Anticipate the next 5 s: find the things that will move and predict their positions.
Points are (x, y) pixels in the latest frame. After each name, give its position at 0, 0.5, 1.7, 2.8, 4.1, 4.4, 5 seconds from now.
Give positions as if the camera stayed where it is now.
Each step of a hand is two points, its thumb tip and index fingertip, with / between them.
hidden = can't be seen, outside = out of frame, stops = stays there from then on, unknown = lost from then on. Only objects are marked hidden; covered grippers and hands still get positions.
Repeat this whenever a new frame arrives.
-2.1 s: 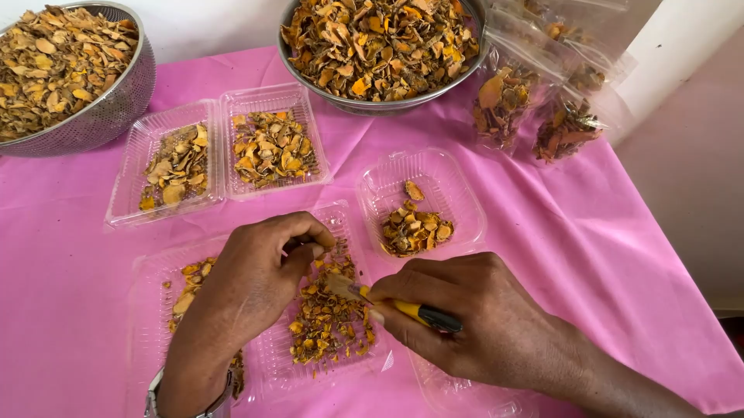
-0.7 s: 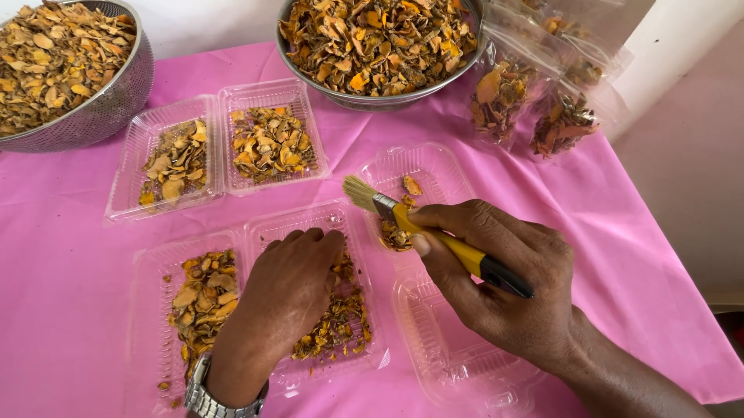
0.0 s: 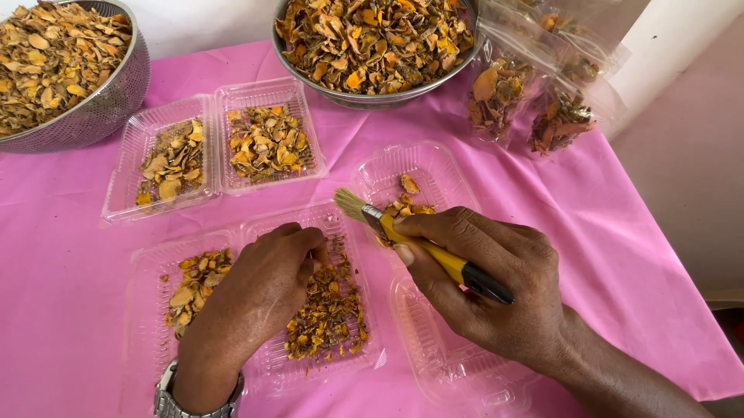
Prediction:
yellow and black paintbrush: (421, 245) (421, 246) (394, 270) (447, 224) (457, 217) (452, 220) (450, 221)
left hand: (297, 267)/(321, 271) (301, 268)/(318, 273) (314, 243)/(320, 252) (313, 284)/(325, 261) (370, 233)/(382, 210) (340, 312)/(343, 290) (330, 308)/(339, 295)
right hand: (404, 253)/(397, 227) (402, 253)/(396, 230) (385, 281)/(380, 261) (430, 221)/(426, 203) (444, 211)/(437, 195) (438, 216)/(432, 198) (435, 218)/(428, 202)

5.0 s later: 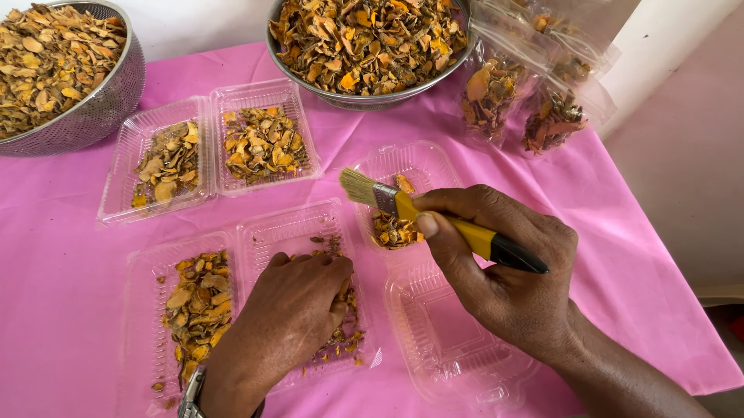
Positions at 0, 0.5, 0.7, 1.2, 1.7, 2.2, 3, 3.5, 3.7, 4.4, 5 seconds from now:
yellow and black paintbrush: (441, 221) (414, 240) (391, 280) (417, 239) (452, 206) (447, 207) (401, 261) (397, 259) (441, 206) (483, 166) (485, 163)
left hand: (326, 308)/(334, 295) (302, 265)/(311, 271) (306, 262)/(320, 262) (330, 261)/(325, 260) (372, 242)/(381, 220) (306, 293)/(312, 246) (308, 257)/(311, 258) (312, 254)/(321, 261) (325, 257)/(325, 260) (390, 197)/(393, 209) (379, 224)/(388, 216)
right hand: (426, 217)/(419, 202) (395, 245)/(392, 225) (373, 286)/(369, 279) (399, 244)/(391, 221) (444, 197)/(433, 184) (439, 199)/(430, 188) (387, 268)/(374, 254) (386, 266)/(375, 249) (423, 206)/(418, 190) (475, 163)/(472, 153) (480, 155)/(476, 146)

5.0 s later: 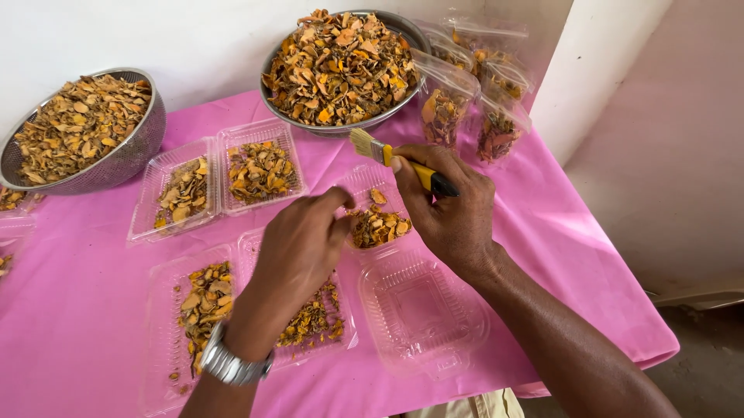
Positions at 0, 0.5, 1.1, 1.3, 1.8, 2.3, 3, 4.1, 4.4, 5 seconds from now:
yellow and black paintbrush: (402, 164) (396, 152) (332, 388) (337, 375) (339, 372) (340, 377) (340, 377) (339, 377) (338, 380) (320, 415)
left hand: (345, 222)/(354, 216) (235, 351)/(237, 328) (305, 322)/(300, 283) (285, 318)/(307, 292) (271, 300)/(281, 286) (282, 367)/(285, 326) (285, 323)/(285, 321) (292, 339)/(293, 315) (274, 331)/(281, 324) (275, 325)/(277, 321)
right hand: (398, 159)/(394, 152) (397, 173)/(392, 142) (330, 416)/(322, 379) (331, 402)/(327, 365) (332, 403)/(331, 359) (336, 405)/(331, 367) (339, 404)/(331, 369) (336, 400)/(330, 369) (338, 404)/(329, 373) outside/(312, 409)

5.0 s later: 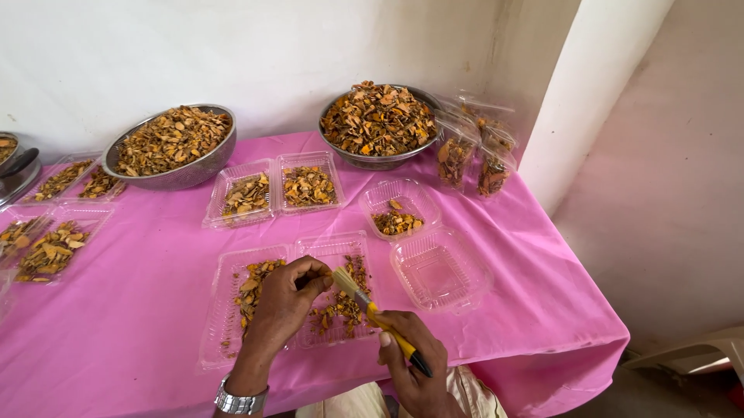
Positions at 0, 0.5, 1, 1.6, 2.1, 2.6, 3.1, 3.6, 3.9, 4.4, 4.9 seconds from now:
yellow and black paintbrush: (381, 320) (386, 316) (398, 315) (396, 314) (394, 314) (383, 321) (394, 312) (399, 312) stops
left hand: (335, 280)/(337, 279) (380, 211)/(388, 218) (341, 232)/(340, 242) (341, 302)/(350, 291) (334, 276)/(341, 270) (340, 277)/(343, 273) (356, 227)/(359, 230) (381, 199)/(390, 206) (350, 230)/(356, 231) (300, 316)/(316, 298) (330, 319)/(330, 308)
right hand: (387, 335)/(376, 317) (387, 331)/(380, 314) (398, 328)/(392, 311) (399, 327)/(391, 311) (396, 326)/(388, 309) (386, 333)/(379, 313) (396, 327)/(391, 304) (399, 325)/(395, 304) (408, 324)/(402, 303) (405, 326)/(397, 305) (403, 327)/(395, 307)

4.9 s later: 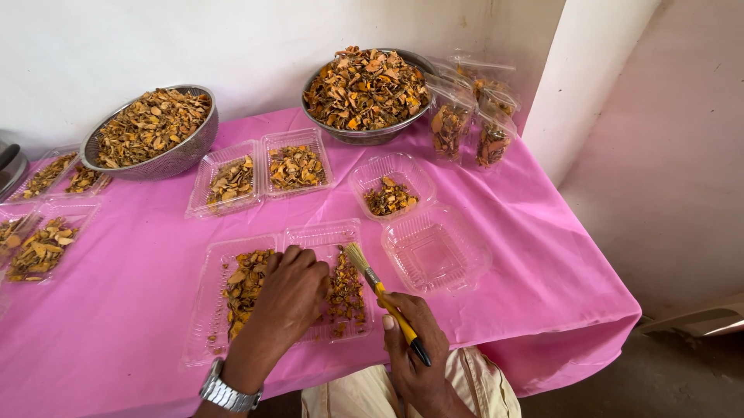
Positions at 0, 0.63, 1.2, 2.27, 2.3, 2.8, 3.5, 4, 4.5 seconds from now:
left hand: (322, 307)/(321, 296) (325, 283)/(329, 279) (321, 279)/(337, 277) (337, 309)/(356, 282) (332, 309)/(356, 284) (328, 294)/(338, 291) (336, 313)/(337, 305) (326, 288)/(322, 286) (322, 273)/(323, 277)

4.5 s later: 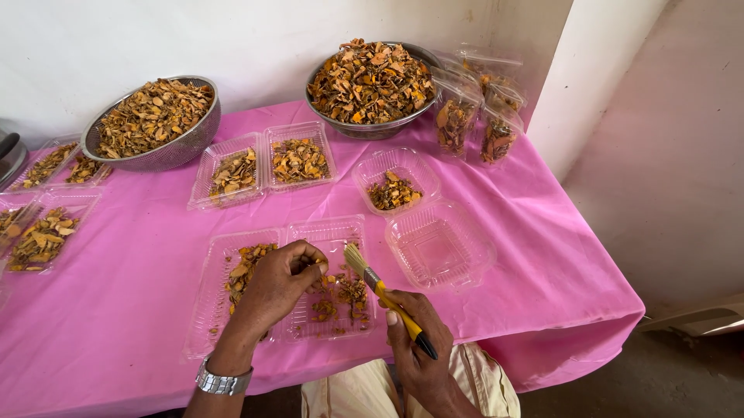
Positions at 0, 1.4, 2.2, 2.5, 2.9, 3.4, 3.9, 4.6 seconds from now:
yellow and black paintbrush: (389, 300) (392, 306) (396, 303) (396, 304) (402, 302) (410, 299) stops
small dried turmeric piece: (321, 262) (338, 270) hidden hidden hidden hidden hidden hidden
left hand: (326, 266)/(328, 271) (323, 283)/(342, 270) (351, 304)/(363, 282) (336, 292)/(343, 291) (348, 308)/(351, 286) (381, 327)/(378, 326) (384, 322)/(377, 322) (331, 297)/(335, 291)
right hand: (394, 316)/(386, 294) (397, 320)/(390, 301) (403, 317)/(394, 298) (402, 318)/(393, 299) (410, 318)/(403, 298) (418, 319)/(408, 297) (416, 319)/(409, 299) (421, 324)/(410, 298)

